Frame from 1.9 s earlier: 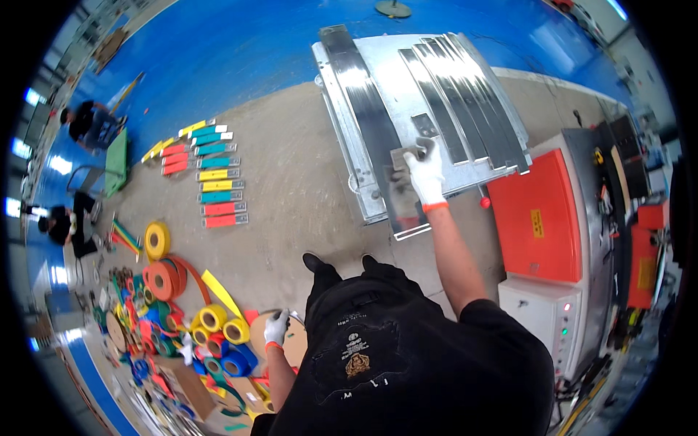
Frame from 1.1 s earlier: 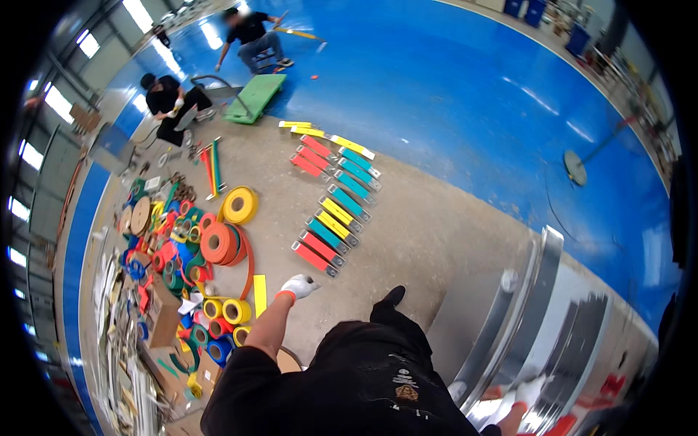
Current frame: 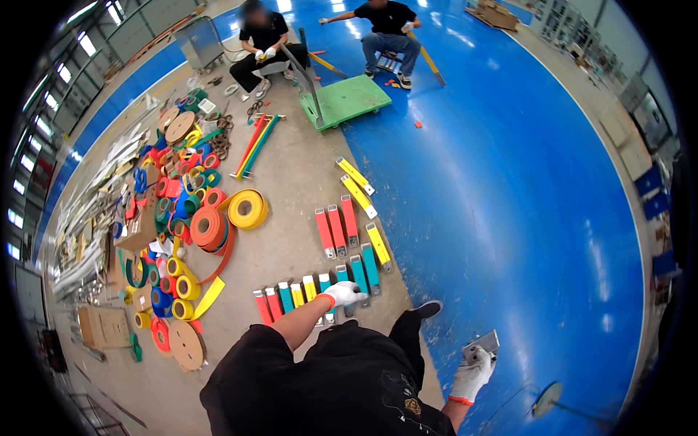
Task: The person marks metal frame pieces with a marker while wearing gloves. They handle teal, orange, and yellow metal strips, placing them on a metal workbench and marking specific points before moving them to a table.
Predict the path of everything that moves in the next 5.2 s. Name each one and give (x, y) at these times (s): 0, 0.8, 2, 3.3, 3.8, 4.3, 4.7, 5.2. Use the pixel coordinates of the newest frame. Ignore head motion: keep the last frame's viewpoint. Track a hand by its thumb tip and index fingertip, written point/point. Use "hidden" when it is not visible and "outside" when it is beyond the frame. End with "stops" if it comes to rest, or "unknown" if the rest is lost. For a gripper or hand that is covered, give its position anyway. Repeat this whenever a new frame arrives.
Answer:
orange-sleeved bent metal strip: hidden (397, 38) (397, 38) (445, 55) (450, 63) (466, 78) (493, 110) (487, 128)
small metal template plate with holes: (483, 344) (526, 144) (501, 44) (507, 46) (521, 52) (503, 38) (485, 54) hidden
marker pen: hidden (522, 141) (491, 40) (499, 44) (513, 50) (496, 40) (484, 64) (495, 138)
left hand: (366, 296)/(358, 291) (431, 221)/(418, 232) (434, 37)/(422, 29) (448, 40)/(445, 37) (458, 41)/(455, 42) (476, 56)/(471, 57) (514, 86)/(511, 90) (542, 118)/(547, 121)
right hand: (481, 352)/(488, 344) (531, 147)/(527, 142) (507, 40)/(495, 39) (506, 40)/(503, 43) (520, 47)/(517, 49) (502, 35)/(498, 37) (482, 56)/(480, 58) (478, 116)/(483, 127)

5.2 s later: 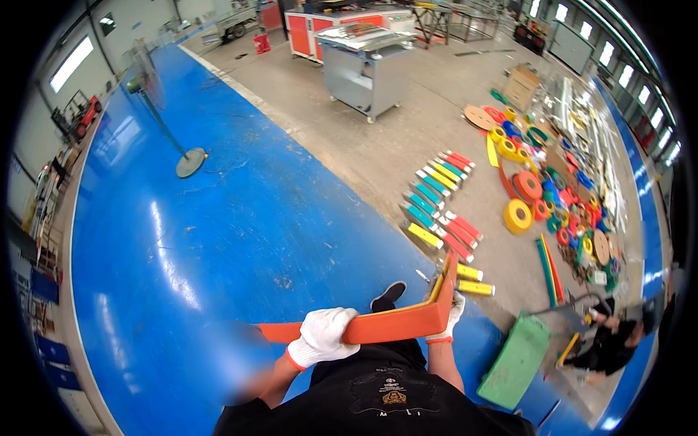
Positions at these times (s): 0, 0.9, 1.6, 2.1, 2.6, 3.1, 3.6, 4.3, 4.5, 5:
orange-sleeved bent metal strip: (420, 322) (415, 56) (448, 25) (444, 12) (430, 1) outside outside outside stops
yellow-sleeved bent metal strip: (435, 289) (416, 70) (451, 34) (449, 17) (429, 5) outside outside outside stops
marker pen: (423, 277) hidden (454, 24) (447, 8) outside outside outside outside outside outside
left hand: (355, 336)/(355, 315) (390, 91)/(386, 77) (443, 48)/(440, 44) (447, 31)/(444, 27) (431, 19)/(427, 16) (400, 4)/(397, 1) (374, 2)/outside outside stops
right hand: (460, 285)/(447, 275) (443, 64)/(437, 60) (449, 30)/(451, 27) (443, 14)/(445, 11) outside/(428, 1) outside outside outside outside outside

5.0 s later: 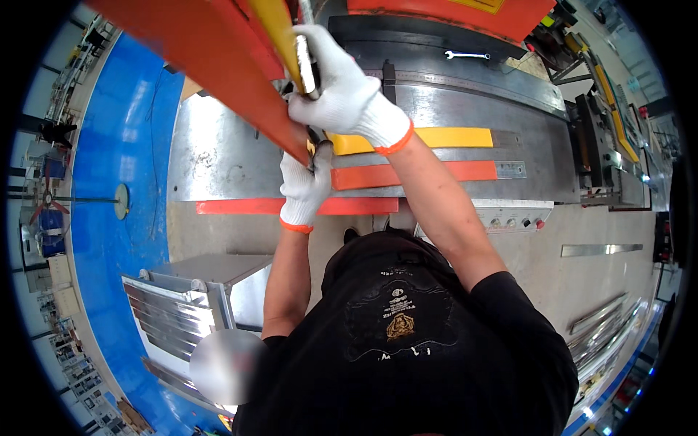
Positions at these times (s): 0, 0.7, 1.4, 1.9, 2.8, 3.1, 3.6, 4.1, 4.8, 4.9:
orange-sleeved bent metal strip: (309, 161) (306, 167) (296, 157) (319, 167) (363, 144) (372, 151) (351, 164) (354, 147) stops
yellow-sleeved bent metal strip: (310, 120) (317, 123) (319, 119) (320, 147) (342, 126) (347, 122) (330, 92) (329, 87) (330, 96) (331, 96)
small metal template plate with holes: (306, 65) (323, 83) (387, 100) (475, 163) (461, 148) stops
marker pen: (306, 13) (335, 35) (407, 73) (501, 159) (470, 120) (470, 130) (471, 126) stops
left hand: (324, 147)/(312, 132) (319, 156)/(299, 132) (318, 161)/(312, 149) (318, 157)/(306, 140) (323, 106)/(304, 102) (326, 105)/(310, 96) (303, 137)/(287, 130) (313, 124)/(297, 111) stops
right hand: (291, 98)/(289, 42) (286, 116)/(307, 65) (351, 115)/(375, 83) (461, 165)/(483, 153) (461, 156)/(464, 135) (462, 163)/(461, 138) (458, 160)/(456, 137) stops

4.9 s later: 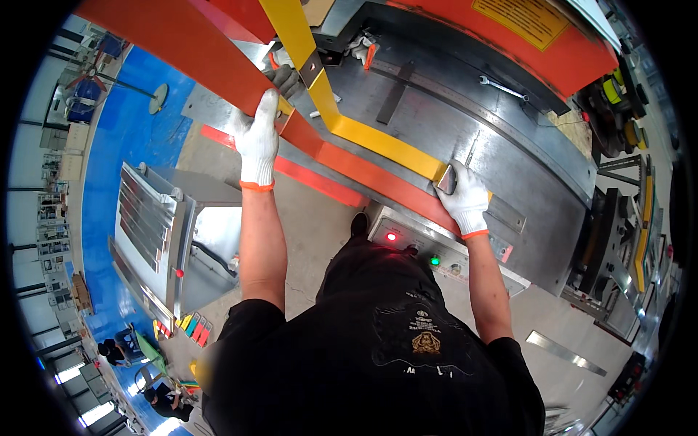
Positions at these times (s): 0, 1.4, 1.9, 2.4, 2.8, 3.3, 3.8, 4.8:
small metal template plate with holes: (447, 180) (445, 180) (450, 180) (462, 184) (514, 208) (516, 219) stops
marker pen: (471, 156) (470, 160) (482, 164) (495, 169) (543, 215) (542, 239) (535, 242) (548, 257)
left hand: (270, 92)/(269, 75) (272, 99)/(271, 90) (278, 96)/(276, 83) (306, 169)/(250, 139) (461, 203)/(475, 175) (498, 235)/(514, 199) (495, 228)/(521, 198) (498, 231)/(519, 204)
right hand: (439, 186)/(453, 162) (438, 186)/(452, 164) (441, 185)/(459, 164) (456, 188)/(480, 174) (505, 211)/(530, 208) (519, 240)/(535, 230) (508, 236)/(527, 229) (530, 249)/(546, 244)

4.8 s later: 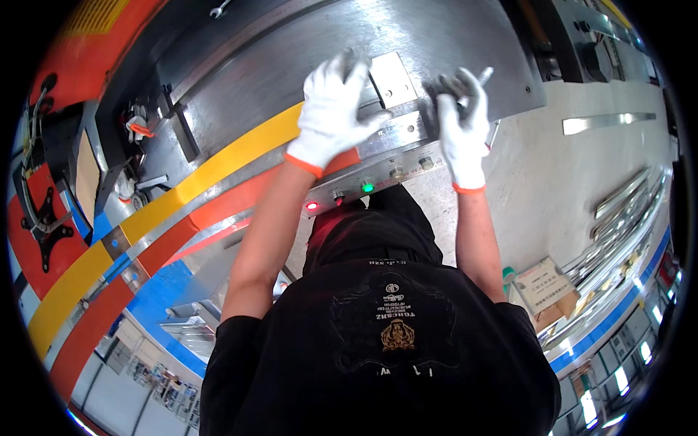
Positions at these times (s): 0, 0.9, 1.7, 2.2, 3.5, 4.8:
small metal template plate with holes: (392, 80) (390, 74) (394, 80) (400, 94) (409, 128) (404, 123)
marker pen: (478, 83) (393, 94) (507, 91) (483, 120) (460, 114) (412, 154)
left hand: (383, 115)/(370, 66) (429, 119)/(420, 106) (410, 112)/(386, 63) (399, 118)/(389, 64) (406, 153)/(401, 103) (419, 183)/(401, 160)
right hand: (443, 97)/(459, 71) (387, 97)/(382, 83) (488, 93)/(488, 69) (459, 131)/(464, 115) (423, 141)/(436, 121) (407, 162)/(408, 143)

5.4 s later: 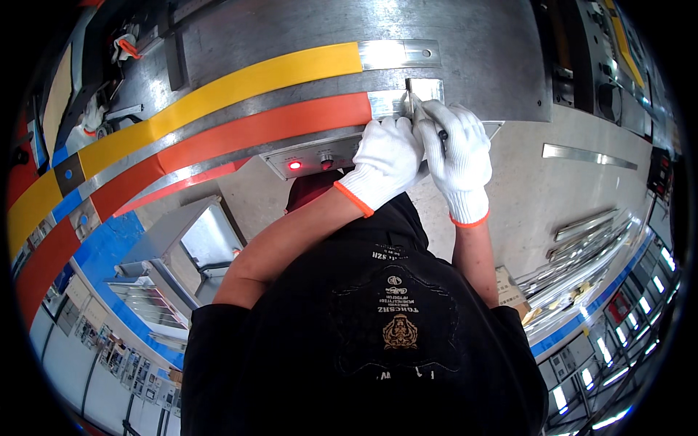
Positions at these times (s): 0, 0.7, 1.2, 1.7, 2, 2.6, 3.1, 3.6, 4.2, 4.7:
small metal template plate with holes: (425, 95) (427, 103) (422, 69) (231, 20) (222, 26) stops
marker pen: (431, 120) (476, 117) (536, 127) (504, 87) (415, 59) (185, 227) (178, 271) (180, 267) (413, 236) (487, 175)
small metal template plate with holes: hidden hidden hidden hidden hidden hidden hidden hidden (295, 150) (386, 104)
left hand: (421, 155)/(411, 133) (429, 163)/(422, 117) (431, 117)/(435, 68) (302, 73)/(267, 46) (224, 220)/(223, 219) (203, 338)/(205, 347) (211, 349)/(208, 350) (176, 319)/(171, 317) (298, 158)/(297, 148) (383, 125)/(384, 77)
right hand: (421, 125)/(430, 105) (493, 131)/(497, 116) (553, 157)/(555, 139) (516, 90)/(520, 91) (439, 43)/(437, 37) (169, 226)/(172, 216) (171, 270)/(174, 265) (181, 273)/(176, 262) (407, 222)/(406, 204) (479, 174)/(478, 159)

